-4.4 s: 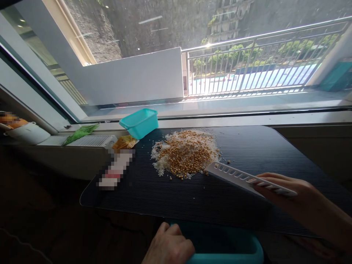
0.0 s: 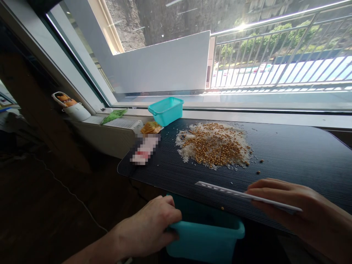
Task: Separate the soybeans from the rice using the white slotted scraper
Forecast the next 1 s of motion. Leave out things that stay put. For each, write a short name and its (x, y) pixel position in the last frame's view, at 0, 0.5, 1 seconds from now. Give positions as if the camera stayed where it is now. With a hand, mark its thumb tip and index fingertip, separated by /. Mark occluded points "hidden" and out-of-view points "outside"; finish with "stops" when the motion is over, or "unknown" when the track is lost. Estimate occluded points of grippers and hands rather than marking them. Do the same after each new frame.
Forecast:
white slotted scraper: (247, 197) (266, 196) (250, 175)
teal plastic bin: (203, 231) (212, 234) (212, 233)
left hand: (170, 234)/(168, 234) (179, 237)/(175, 235) (179, 238)/(176, 236)
right hand: (253, 202)/(243, 204) (273, 202)/(259, 202) (259, 177)/(254, 186)

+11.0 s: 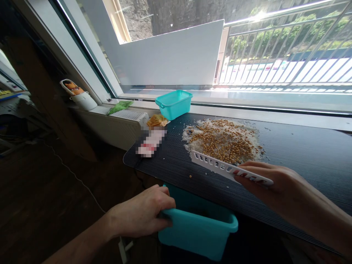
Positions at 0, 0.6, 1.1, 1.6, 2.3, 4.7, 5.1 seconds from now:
white slotted scraper: hidden (212, 203) (264, 165) (274, 168) (289, 181) hidden (284, 174)
teal plastic bin: (197, 224) (201, 227) (204, 228) (221, 232) (230, 238) (234, 242) (234, 241)

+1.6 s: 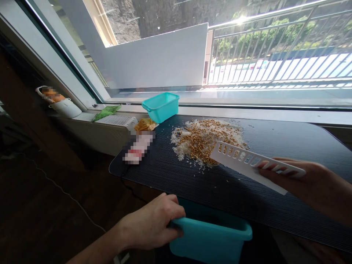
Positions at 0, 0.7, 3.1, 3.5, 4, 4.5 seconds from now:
white slotted scraper: (255, 164) (268, 175) hidden (263, 169) (255, 166) (261, 171)
teal plastic bin: (209, 233) (218, 238) (222, 242) (222, 241) (224, 244) (223, 242)
left hand: (172, 234)/(170, 232) (180, 241)/(177, 235) (183, 242)/(179, 239) (182, 242)/(181, 240) (182, 245)/(180, 241) (180, 241)/(180, 239)
right hand: (260, 169)/(256, 171) (280, 181)/(267, 180) unknown

